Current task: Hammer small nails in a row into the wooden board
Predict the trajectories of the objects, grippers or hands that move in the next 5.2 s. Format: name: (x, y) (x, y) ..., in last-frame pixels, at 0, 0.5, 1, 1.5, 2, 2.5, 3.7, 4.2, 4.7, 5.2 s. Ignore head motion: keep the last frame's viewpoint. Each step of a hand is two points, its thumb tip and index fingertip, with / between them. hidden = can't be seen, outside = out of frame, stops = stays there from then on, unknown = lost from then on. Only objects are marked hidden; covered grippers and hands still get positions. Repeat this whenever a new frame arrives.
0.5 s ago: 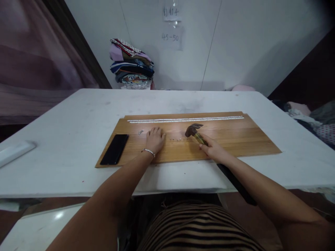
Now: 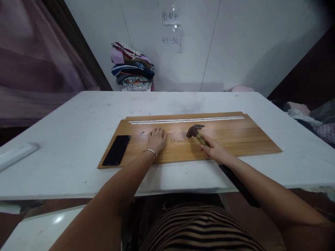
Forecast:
claw hammer with yellow and black handle: (222, 167) (221, 166) (221, 166) (221, 166) (221, 166) (221, 166) (221, 165) (221, 166) (221, 165) (204, 162)
left hand: (165, 134)/(165, 134) (165, 134)/(165, 133) (164, 134)/(164, 134) (165, 134)/(165, 134) (165, 134)/(165, 134) (165, 134)/(165, 134) (165, 134)/(165, 134) (165, 134)/(165, 133) (164, 133)/(164, 132) (196, 127)/(195, 134)
right hand: (200, 146)/(196, 135) (201, 146)/(196, 135) (201, 146)/(195, 135) (200, 146)/(195, 134) (200, 146)/(195, 134) (200, 146)/(195, 134) (200, 146)/(194, 134) (199, 146)/(194, 134) (199, 145)/(194, 134) (188, 139)/(186, 125)

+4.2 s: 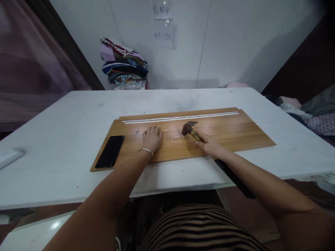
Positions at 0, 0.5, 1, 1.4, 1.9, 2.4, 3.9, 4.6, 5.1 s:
claw hammer with yellow and black handle: (217, 162) (216, 161) (200, 159) (160, 155) (158, 161) stops
left hand: (160, 133)/(160, 132) (159, 132)/(160, 131) (191, 124)/(190, 131) (178, 111)/(173, 118) (178, 128)/(177, 132) (181, 134)/(178, 139) stops
right hand: (195, 143)/(190, 132) (195, 142)/(190, 131) (183, 137)/(181, 123) (204, 123)/(201, 119) (208, 124)/(207, 125) stops

